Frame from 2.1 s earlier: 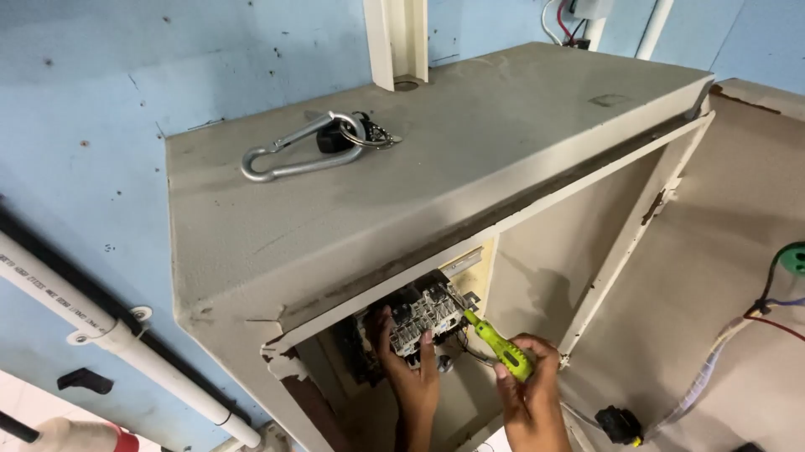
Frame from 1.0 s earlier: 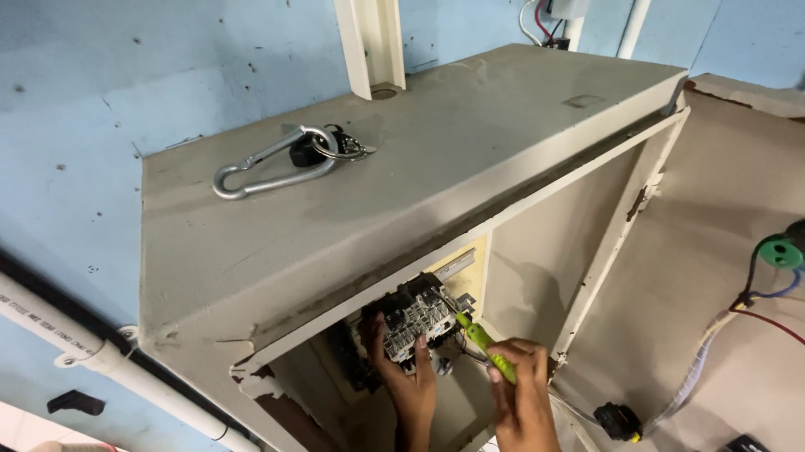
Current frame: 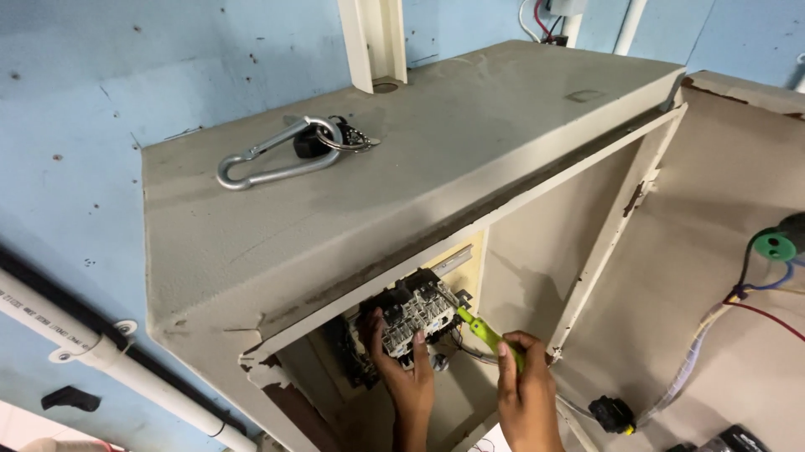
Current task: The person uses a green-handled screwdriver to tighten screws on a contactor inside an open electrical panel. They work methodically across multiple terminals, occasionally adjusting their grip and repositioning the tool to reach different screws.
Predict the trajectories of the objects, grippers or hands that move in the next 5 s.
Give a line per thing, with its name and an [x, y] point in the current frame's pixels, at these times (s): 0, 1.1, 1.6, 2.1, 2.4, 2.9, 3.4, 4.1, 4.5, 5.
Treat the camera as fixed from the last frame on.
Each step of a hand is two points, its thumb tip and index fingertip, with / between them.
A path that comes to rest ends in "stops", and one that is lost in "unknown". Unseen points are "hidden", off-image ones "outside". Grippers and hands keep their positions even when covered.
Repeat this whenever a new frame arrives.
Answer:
green-handled screwdriver: [485, 334] [469, 363] [470, 363] [469, 363] [466, 362] [462, 364] [470, 359] [464, 360] [464, 363] [457, 368]
right hand: [501, 351]/[505, 340] [484, 384]/[487, 377] [477, 389]/[490, 368] [476, 393]/[488, 369] [469, 392]/[483, 365] [457, 392]/[475, 368] [486, 381]/[494, 367] [472, 392]/[481, 370] [472, 384]/[480, 361] [461, 394]/[475, 380]

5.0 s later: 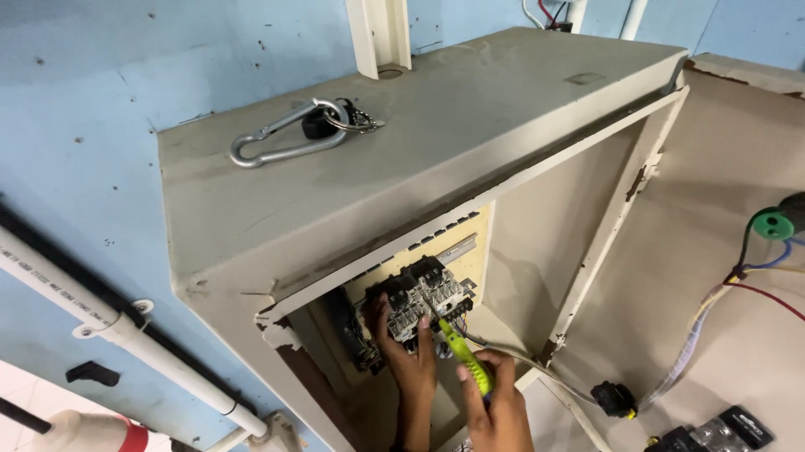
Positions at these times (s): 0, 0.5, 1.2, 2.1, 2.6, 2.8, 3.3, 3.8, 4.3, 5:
green-handled screwdriver: [459, 348] [466, 343] [465, 359] [502, 333] [495, 321] [496, 319] [489, 326] [489, 323] [500, 336] [501, 337]
left hand: [424, 319]/[388, 307] [422, 319]/[388, 306] [420, 321]/[385, 308] [457, 286]/[453, 258] [456, 290]/[448, 263] [454, 293]/[446, 264] [447, 295]/[440, 266] stops
right hand: [463, 372]/[477, 359] [489, 339]/[470, 340] [469, 364]/[453, 377] [504, 344]/[504, 325] [494, 340]/[499, 312] [504, 324]/[492, 322] [505, 360]/[500, 334] [487, 337]/[497, 333] [509, 355]/[502, 330] [502, 359]/[506, 333]

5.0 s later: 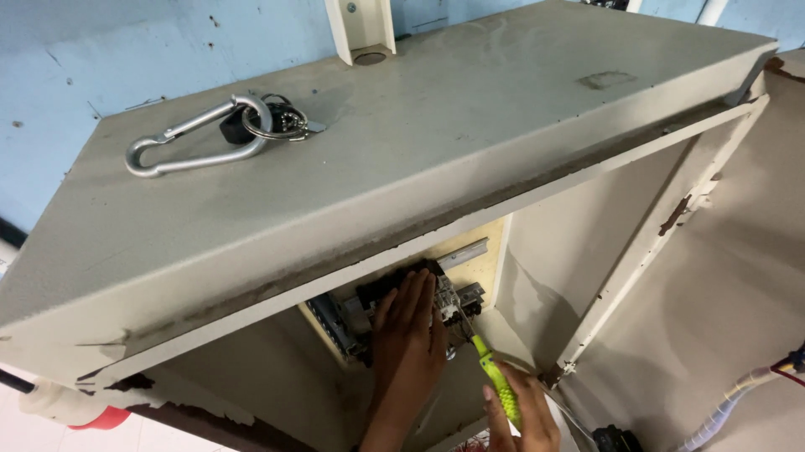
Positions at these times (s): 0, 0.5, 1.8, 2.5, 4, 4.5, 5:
green-handled screwdriver: [489, 364] [496, 358] [486, 386] [459, 386] [462, 392] [461, 388] [460, 382]
left hand: [438, 314]/[433, 276] [439, 314]/[432, 276] [400, 334]/[401, 302] [397, 343]/[390, 311] [454, 391]/[472, 377] [458, 388]/[468, 380] [453, 381]/[463, 380]
right hand: [486, 389]/[496, 361] [503, 379]/[517, 370] [491, 408]/[494, 375] [462, 407]/[470, 371] [479, 417]/[475, 423] [467, 423]/[474, 407] [466, 418]/[469, 398]

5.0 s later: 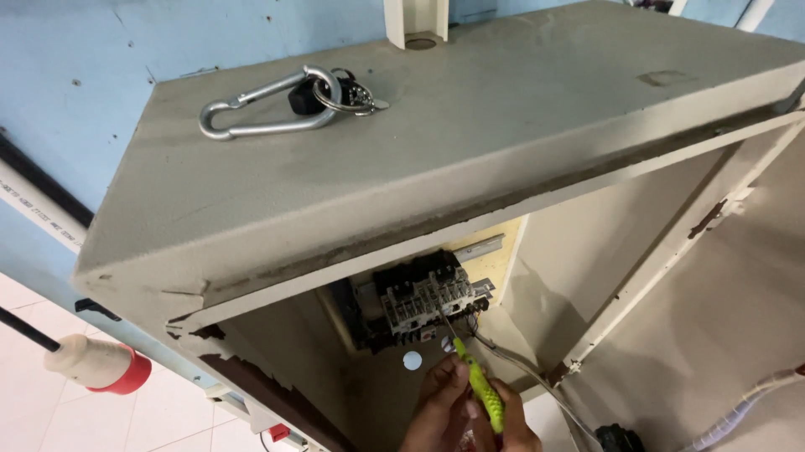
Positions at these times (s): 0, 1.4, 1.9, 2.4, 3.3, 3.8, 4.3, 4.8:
green-handled screwdriver: [470, 368] [431, 390] [411, 391] [419, 389] [419, 389] [416, 384] [428, 381] [434, 395]
left hand: [463, 367]/[472, 367] [421, 364]/[437, 358] [399, 378]/[430, 364] [412, 381]/[432, 373] [410, 366]/[432, 365] [406, 356]/[420, 344] [392, 341]/[419, 335] [380, 329]/[417, 328]
right hand: [475, 402]/[478, 383] [442, 422]/[442, 405] unknown

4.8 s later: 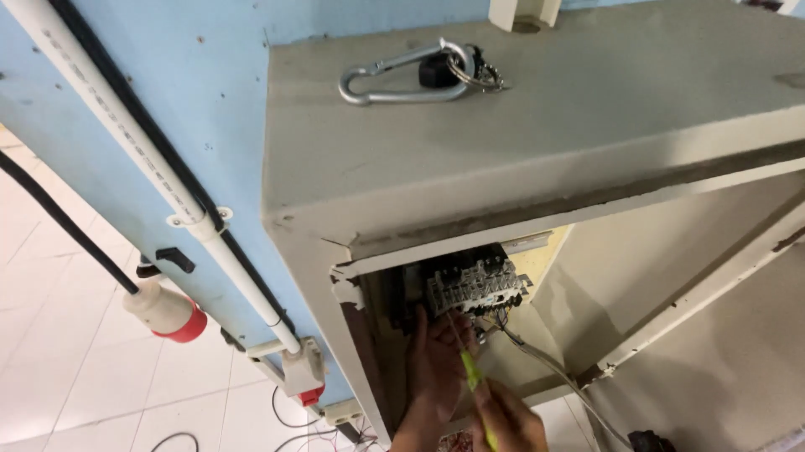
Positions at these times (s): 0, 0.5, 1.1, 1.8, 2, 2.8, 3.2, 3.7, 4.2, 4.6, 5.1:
green-handled screwdriver: [474, 379] [462, 354] [458, 351] [465, 347] [464, 348] [467, 352] [462, 352] [467, 355] [460, 356] [464, 355] [477, 347]
left hand: [422, 310]/[459, 312] [441, 330]/[466, 330] [448, 340]/[469, 339] [452, 344]/[477, 343] [450, 343]/[473, 341] [457, 345]/[477, 341] [449, 348]/[474, 346] [453, 346]/[476, 340] [448, 346]/[472, 337] [444, 342]/[474, 329] [458, 324]/[492, 314]
right hand: [479, 382]/[462, 379] [460, 369]/[458, 337] [475, 374]/[463, 360] [462, 361]/[480, 370] [470, 403]/[491, 372] [469, 354]/[475, 357] [459, 356]/[468, 360] [466, 382]/[468, 370] [455, 382]/[469, 363] [467, 379]/[468, 369] [476, 382]/[485, 357]

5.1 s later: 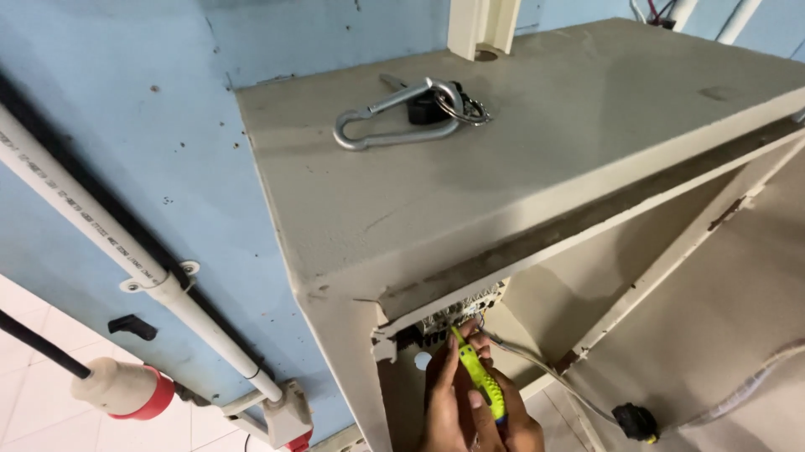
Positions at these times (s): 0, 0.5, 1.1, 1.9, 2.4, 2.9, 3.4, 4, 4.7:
green-handled screwdriver: [470, 359] [483, 360] [482, 350] [508, 408] [500, 362] [500, 360] [496, 357] stops
left hand: [450, 340]/[478, 323] [463, 335]/[488, 325] [464, 329]/[482, 318] [493, 400]/[500, 399] [493, 356]/[490, 346] [498, 348]/[502, 344] [493, 348]/[501, 344] [495, 344]/[501, 350] [488, 341]/[499, 340]
right hand: [476, 394]/[479, 367] [488, 391]/[487, 373] [505, 367]/[473, 370] [512, 424]/[512, 413] [507, 374]/[503, 365] [507, 369]/[501, 364] [506, 363]/[496, 374] [504, 363]/[501, 368] [501, 361]/[496, 366]

